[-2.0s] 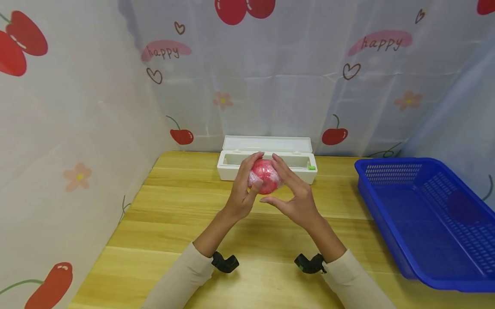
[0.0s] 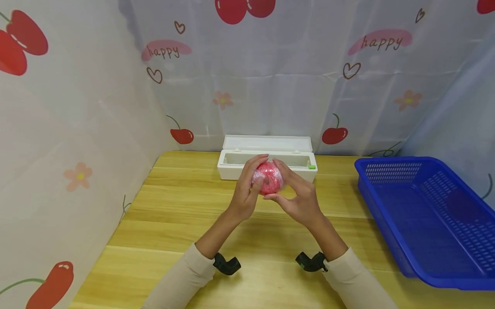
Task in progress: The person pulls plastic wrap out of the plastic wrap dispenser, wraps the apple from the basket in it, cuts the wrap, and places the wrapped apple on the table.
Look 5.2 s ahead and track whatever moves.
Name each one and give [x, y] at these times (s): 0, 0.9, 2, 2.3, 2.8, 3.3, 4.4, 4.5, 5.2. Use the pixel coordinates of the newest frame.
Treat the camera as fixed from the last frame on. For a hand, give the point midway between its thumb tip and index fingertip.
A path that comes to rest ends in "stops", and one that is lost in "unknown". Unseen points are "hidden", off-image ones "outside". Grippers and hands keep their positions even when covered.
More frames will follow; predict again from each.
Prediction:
left hand: [268, 168] [262, 166] [262, 169] [258, 164] [262, 165] [262, 166] [263, 166] [263, 166] [257, 158]

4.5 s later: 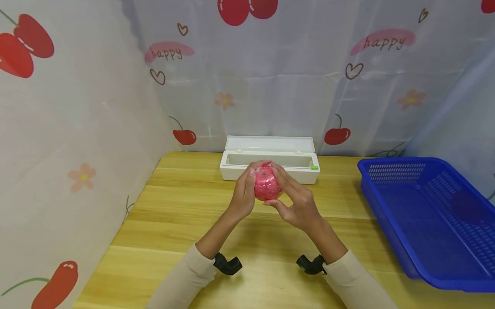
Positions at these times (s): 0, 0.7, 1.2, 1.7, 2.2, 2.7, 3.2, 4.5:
left hand: [266, 166] [260, 158] [270, 166] [271, 170] [269, 169] [270, 177] [269, 176] [265, 169]

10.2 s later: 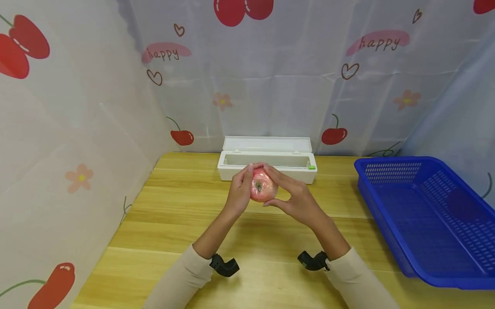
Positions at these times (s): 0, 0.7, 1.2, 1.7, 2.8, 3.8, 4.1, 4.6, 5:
left hand: [261, 165] [260, 163] [258, 167] [266, 175] [257, 167] [257, 168] [258, 167] [255, 166] [253, 164]
right hand: [267, 188] [268, 185] [268, 183] [278, 170] [272, 173] [270, 175] [270, 174] [271, 174] [274, 172]

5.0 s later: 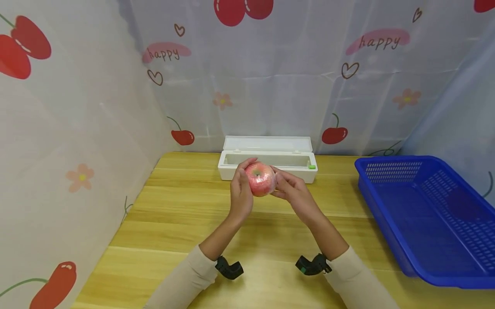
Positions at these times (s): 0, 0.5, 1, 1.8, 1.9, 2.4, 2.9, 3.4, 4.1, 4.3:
red apple in plastic wrap: [260, 179] [261, 180] [261, 179] [265, 178] [267, 176] [273, 179] [270, 185] [269, 189] [268, 194] [268, 194]
left hand: [254, 164] [252, 162] [253, 164] [255, 161] [257, 160] [267, 178] [267, 184] [266, 189] [266, 193] [265, 193]
right hand: [274, 172] [273, 174] [273, 174] [272, 175] [274, 173] [280, 177] [276, 184] [275, 188] [274, 192] [274, 192]

